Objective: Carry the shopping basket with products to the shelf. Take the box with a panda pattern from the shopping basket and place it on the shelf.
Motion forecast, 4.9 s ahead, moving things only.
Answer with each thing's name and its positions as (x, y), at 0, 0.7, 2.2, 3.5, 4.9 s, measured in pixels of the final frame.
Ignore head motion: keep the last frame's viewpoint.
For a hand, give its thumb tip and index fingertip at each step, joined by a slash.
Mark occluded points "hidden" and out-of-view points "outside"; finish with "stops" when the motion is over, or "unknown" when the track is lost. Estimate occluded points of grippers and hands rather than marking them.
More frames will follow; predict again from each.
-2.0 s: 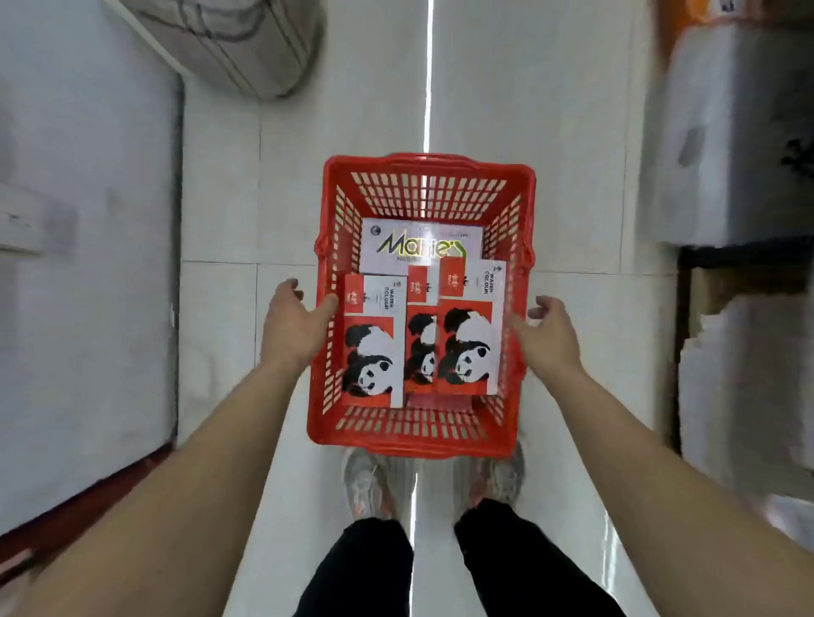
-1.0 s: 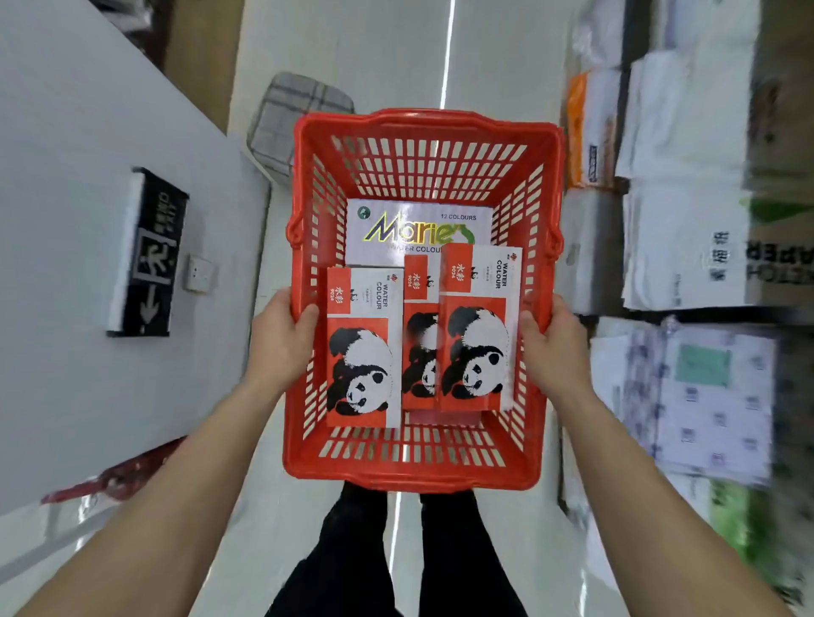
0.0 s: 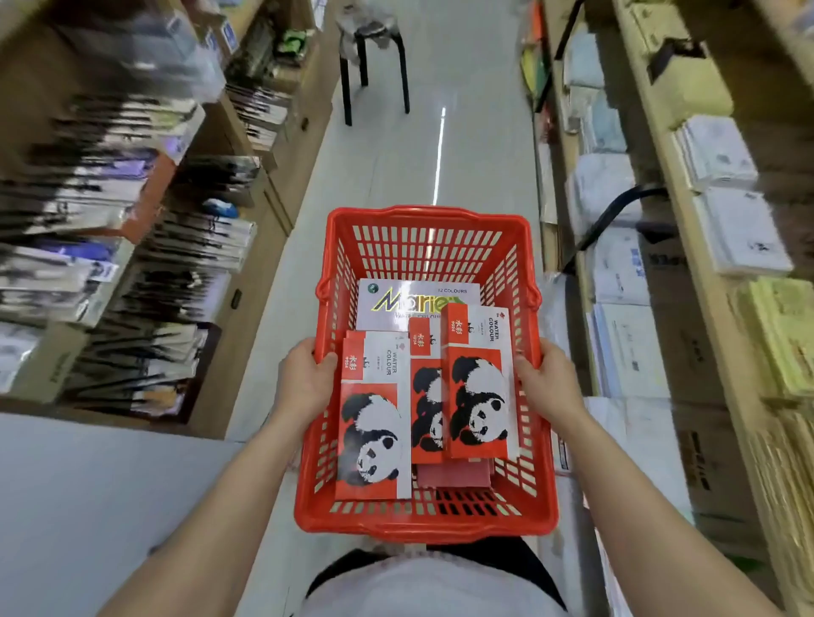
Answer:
red plastic shopping basket: (427, 371) (427, 90) outside outside outside
stack of panda watercolour boxes: (375, 415) (375, 415) (375, 415) outside outside
left hand: (328, 353)/(334, 353) (359, 65)/(363, 71) outside outside outside
right hand: (514, 353)/(513, 347) (482, 54)/(482, 54) outside outside outside

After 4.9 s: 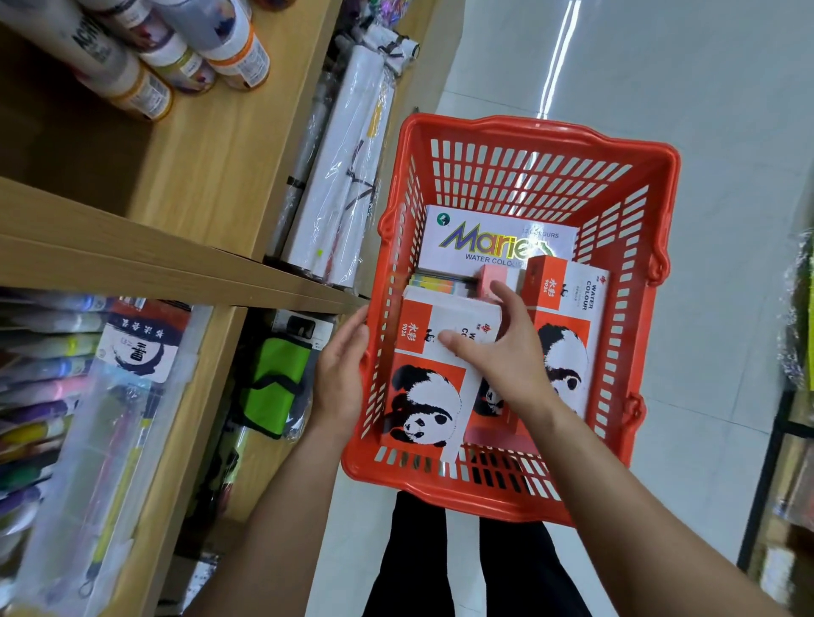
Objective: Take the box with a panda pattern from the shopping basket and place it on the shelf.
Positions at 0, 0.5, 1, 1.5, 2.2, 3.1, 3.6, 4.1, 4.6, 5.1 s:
red plastic shopping basket: (506, 318) (510, 316) (488, 322) stops
stack of panda watercolour boxes: (436, 375) (417, 374) (766, 450) (757, 479) hidden hidden hidden hidden hidden hidden
stack of panda watercolour boxes: (560, 337) (560, 337) (514, 338) (498, 338) (393, 349) outside outside outside outside outside
left hand: (368, 326)/(376, 304) (367, 333)/(375, 303) (513, 338)/(495, 304) (558, 359)/(487, 304) (426, 541)/(270, 367) unknown
right hand: (440, 340)/(483, 281) (415, 348)/(471, 295) (736, 387)/(747, 339) (734, 419)/(734, 390) (714, 413)/(722, 304) unknown

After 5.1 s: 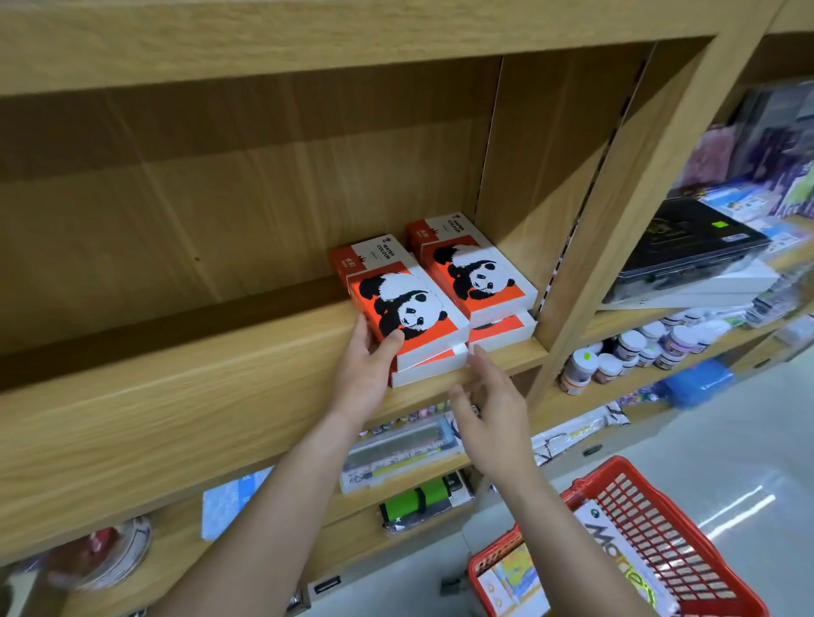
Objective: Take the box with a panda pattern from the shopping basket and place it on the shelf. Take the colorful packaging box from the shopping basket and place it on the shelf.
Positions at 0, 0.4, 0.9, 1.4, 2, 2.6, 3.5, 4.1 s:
stack of panda watercolour boxes: (401, 303) (388, 321) (435, 259) (473, 238) (474, 271) hidden hidden hidden
left hand: (400, 329)/(382, 304) (367, 353)/(358, 323) (415, 309)/(411, 266) (482, 303)/(449, 249) (535, 547)/(534, 524) (531, 526)/(544, 513) (536, 524)/(551, 513) (535, 524)/(550, 514)
right hand: (454, 384)/(473, 346) (425, 331)/(426, 380) (476, 277)/(459, 279) (545, 342)/(549, 328) outside (567, 572)/(591, 569) (546, 555)/(572, 558) (545, 558)/(574, 555)

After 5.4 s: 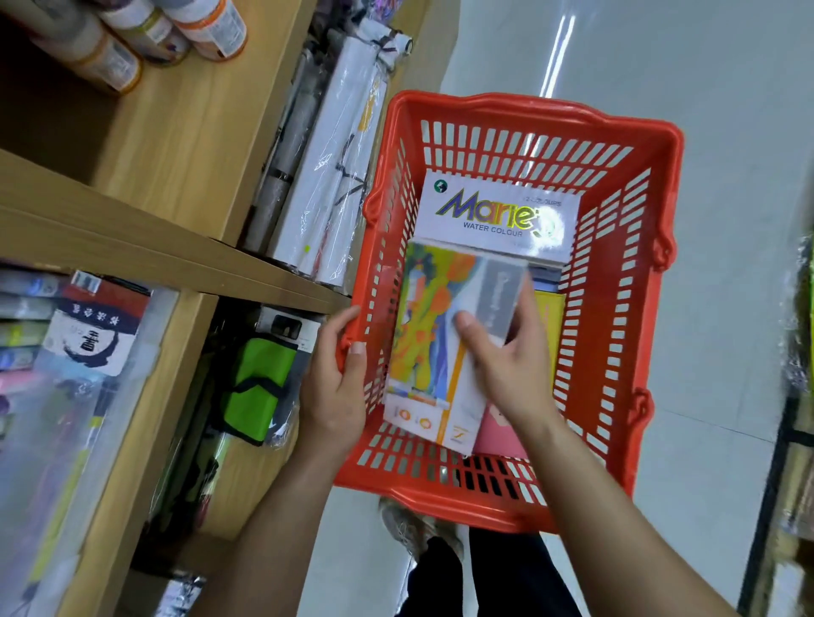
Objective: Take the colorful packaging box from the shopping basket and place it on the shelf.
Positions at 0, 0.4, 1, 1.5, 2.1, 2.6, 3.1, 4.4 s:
white paint boxes with colourful landscape print: (450, 346) (636, 393) (641, 411) (643, 410) (634, 408) (630, 409) (621, 406) (529, 363)
pink gouache paint box: hidden (437, 350) (437, 350) (436, 349) (436, 350) (436, 355) (443, 357) (392, 379)
left hand: (356, 339)/(358, 305) (407, 351)/(407, 324) (457, 303)/(452, 271) (445, 316)/(451, 282) (449, 313)/(445, 283) (454, 303)/(446, 280) (461, 297)/(460, 281) (399, 287)/(383, 263)
right hand: (458, 316)/(498, 270) (685, 348)/(692, 324) (691, 364)/(698, 340) (690, 360)/(689, 339) (671, 354)/(684, 332) (677, 357)/(683, 328) (662, 349)/(682, 325) (564, 289)/(530, 254)

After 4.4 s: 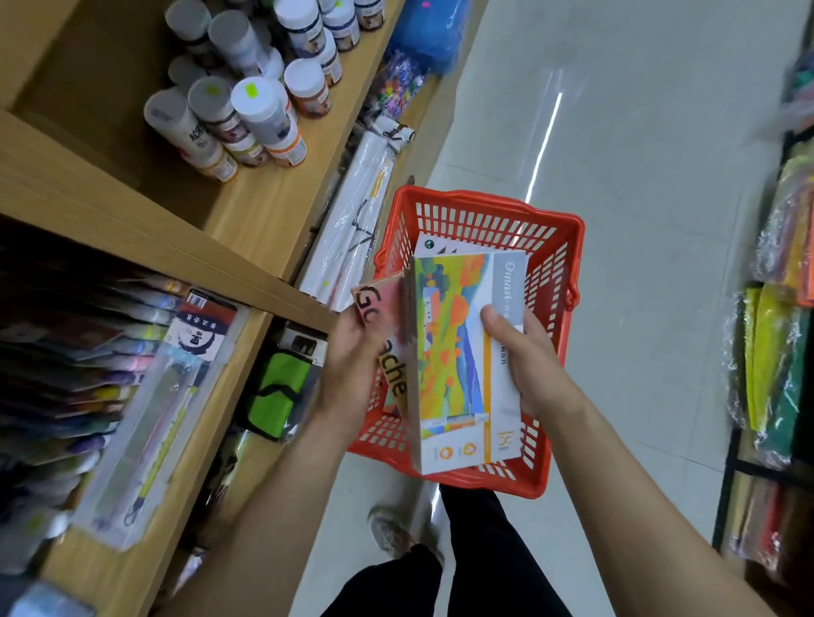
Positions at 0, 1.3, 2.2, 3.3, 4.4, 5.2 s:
white paint boxes with colourful landscape print: (471, 360) (595, 370) (573, 360) outside outside outside
pink gouache paint box: (388, 346) hidden hidden hidden outside hidden
stack of yellow and pink paint boxes: hidden (479, 380) (469, 376) outside outside outside
left hand: (393, 307)/(386, 296) (480, 370)/(443, 348) (471, 368)/(431, 327) unknown
right hand: (481, 314)/(470, 295) (596, 383)/(601, 364) (571, 367)/(583, 349) unknown

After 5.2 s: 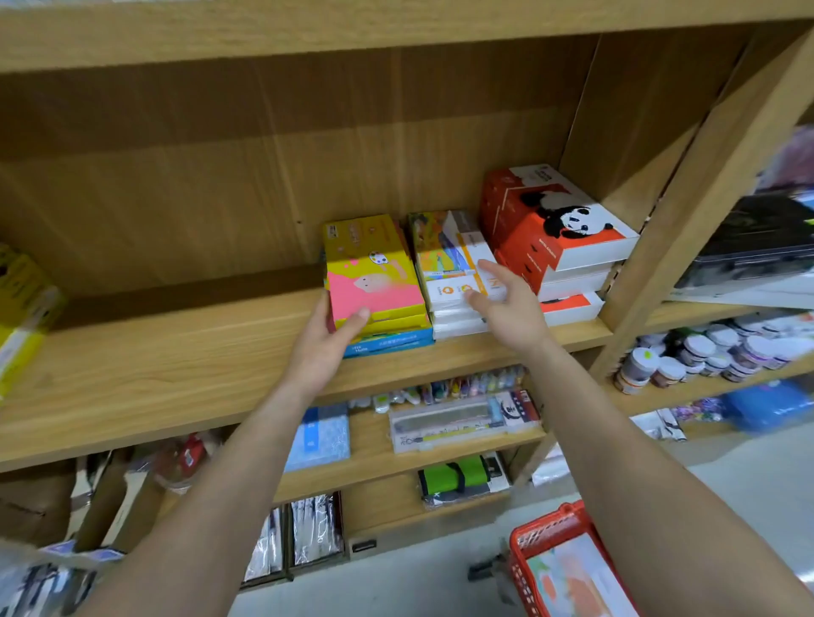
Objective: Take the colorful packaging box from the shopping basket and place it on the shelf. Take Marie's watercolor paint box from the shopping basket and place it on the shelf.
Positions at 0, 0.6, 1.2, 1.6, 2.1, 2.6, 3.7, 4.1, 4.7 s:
white paint boxes with colourful landscape print: (458, 270) (477, 261) (481, 269) (481, 269) (481, 269) hidden hidden hidden hidden
stack of yellow and pink paint boxes: (374, 276) (400, 273) (407, 274) (402, 293) (402, 293) hidden hidden hidden hidden
white Marie's watercolour box: (675, 559) (675, 559) (675, 559) (675, 559) (675, 559) (675, 559) (643, 561) (649, 568) (639, 572)
left hand: (370, 309)/(357, 289) (386, 348)/(360, 296) (387, 315)/(373, 283) (371, 390)/(369, 368) (567, 545)/(561, 529) (647, 578)/(620, 546) (631, 565)/(618, 550) (636, 561)/(615, 545) (626, 555)/(614, 543)
right hand: (467, 288)/(478, 264) (469, 321)/(480, 285) (430, 299)/(431, 279) (512, 362)/(514, 352) outside (702, 606)/(715, 598) (662, 567)/(682, 591) (656, 555)/(691, 578) (648, 553)/(676, 584)

